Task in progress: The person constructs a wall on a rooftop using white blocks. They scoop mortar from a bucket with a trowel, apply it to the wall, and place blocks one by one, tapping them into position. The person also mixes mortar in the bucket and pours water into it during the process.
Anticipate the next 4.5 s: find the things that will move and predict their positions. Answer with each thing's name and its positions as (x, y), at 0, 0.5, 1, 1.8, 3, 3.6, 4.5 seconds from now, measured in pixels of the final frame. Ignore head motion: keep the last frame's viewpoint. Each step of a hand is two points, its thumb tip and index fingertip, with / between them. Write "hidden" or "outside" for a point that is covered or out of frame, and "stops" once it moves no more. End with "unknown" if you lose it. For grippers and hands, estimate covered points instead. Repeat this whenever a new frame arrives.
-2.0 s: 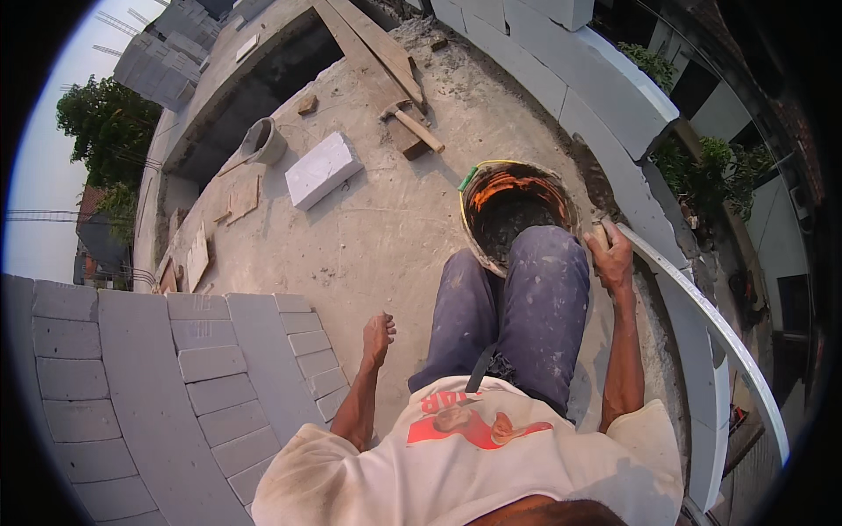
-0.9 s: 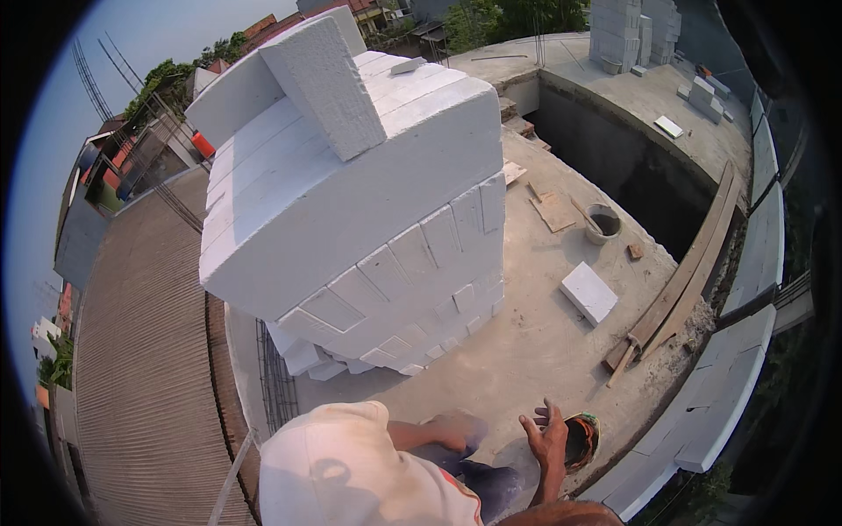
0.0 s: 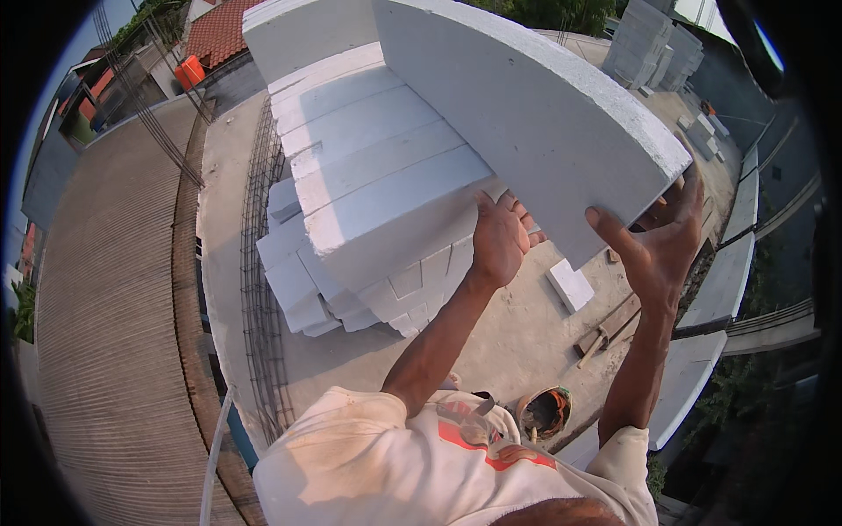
large white block: (539, 118) (614, 272) (633, 398) outside (538, 506) (537, 504) (528, 512)
left hand: (476, 188)/(533, 180) (559, 214)/(600, 209) (606, 354)/(621, 364) (505, 458)/(504, 441) (415, 472)/(422, 449) (410, 469)/(417, 447) (409, 465)/(416, 443)
right hand: (601, 212)/(673, 145) (626, 495)/(697, 464) (576, 461)/(649, 456) outside (520, 516)/(534, 522) (519, 513)/(532, 521) (519, 510)/(528, 519)

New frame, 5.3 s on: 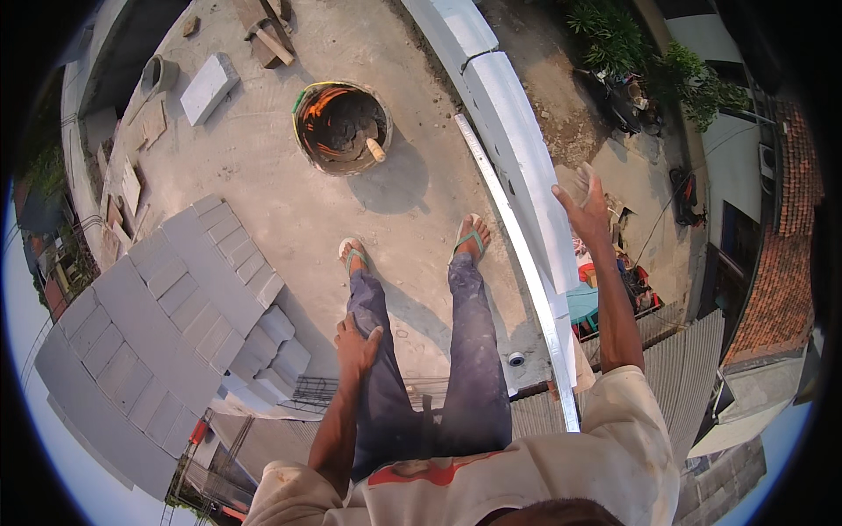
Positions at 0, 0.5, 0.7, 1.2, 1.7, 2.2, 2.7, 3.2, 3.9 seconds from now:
large white block: (528, 164) (528, 164) (528, 164) (528, 164) (528, 164) (528, 164) (528, 183) (535, 201) (524, 174)
claw hammer with wooden handle: (270, 42) (270, 42) (270, 42) (270, 42) (256, 103) (412, 298) (488, 333) (515, 277) (516, 292)
left hand: (379, 331)/(348, 311) (350, 287)/(337, 269) (329, 273)/(323, 262) (306, 259)/(300, 253) (309, 262)/(305, 257) (327, 261)/(323, 255) (527, 205)/(564, 204) stops
right hand: (557, 191)/(587, 167) (419, 219)/(436, 229) (329, 125)/(337, 126) (289, 66)/(317, 46) (254, 147)/(272, 138) (398, 303)/(414, 300) (505, 316)/(509, 312) (503, 292)/(502, 273) (510, 291)/(506, 285)

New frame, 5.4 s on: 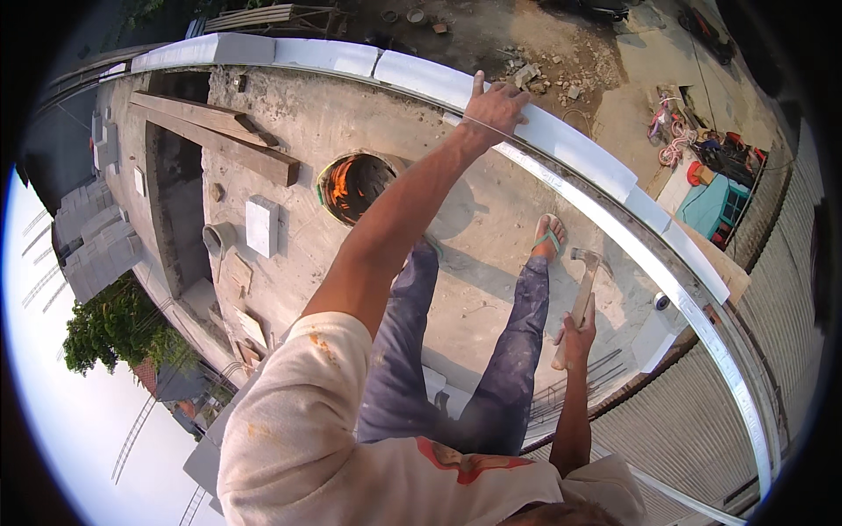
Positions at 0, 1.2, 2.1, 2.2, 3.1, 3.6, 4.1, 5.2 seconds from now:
large white block: (516, 118) (515, 117) (503, 101) stops
claw hammer with wooden handle: (580, 297) (574, 182) (510, 242) (502, 245) (463, 237) stops
mortar trowel with wooden handle: (388, 186) (388, 186) (388, 186) (388, 186) (389, 182) (421, 205) (435, 200) (506, 137)
left hand: (515, 119)/(521, 95) (490, 110)/(497, 83) (458, 162)/(446, 131) (449, 192)/(438, 164) (465, 274)/(456, 258) (465, 262)/(456, 247) stops
right hand: (567, 314)/(589, 292) (552, 220)/(573, 188) (496, 269)/(514, 238) (488, 265)/(504, 237) (400, 190)/(406, 178) (441, 220)/(457, 211) (468, 214)/(467, 200) (534, 148)/(542, 141)

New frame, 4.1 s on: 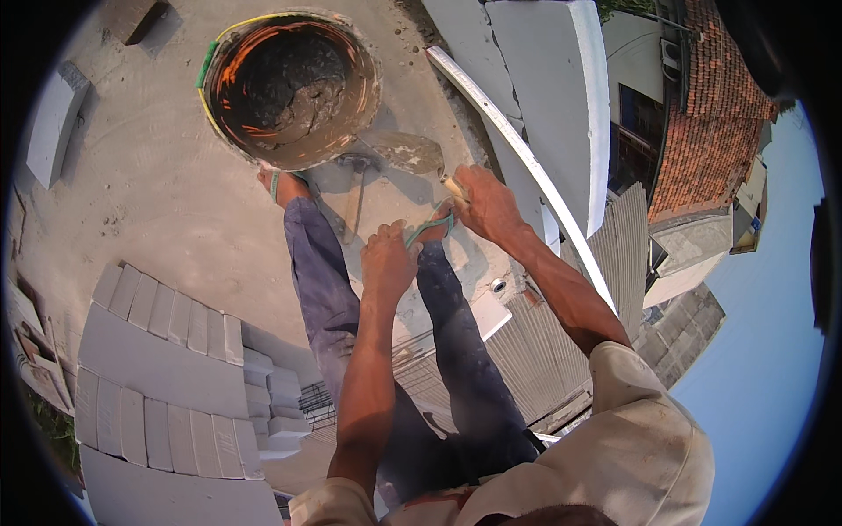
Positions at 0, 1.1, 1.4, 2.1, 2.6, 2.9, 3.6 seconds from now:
mortar trowel with wooden handle: (418, 158) (533, 137) (509, 78) (607, 121) (566, 40) (760, 196) (596, 159)
left hand: (413, 250)/(401, 224) (417, 244)/(400, 219) (416, 247)/(398, 221) (423, 233)/(408, 212) (403, 241)/(387, 220) (396, 306)/(374, 277) (401, 330)/(343, 313)
right hand: (457, 195)/(464, 178) (556, 166)/(558, 161) (534, 114)/(537, 104) (604, 207)/(606, 187) (514, 113)/(527, 98) (640, 262)/(646, 225) (572, 187)/(568, 181)

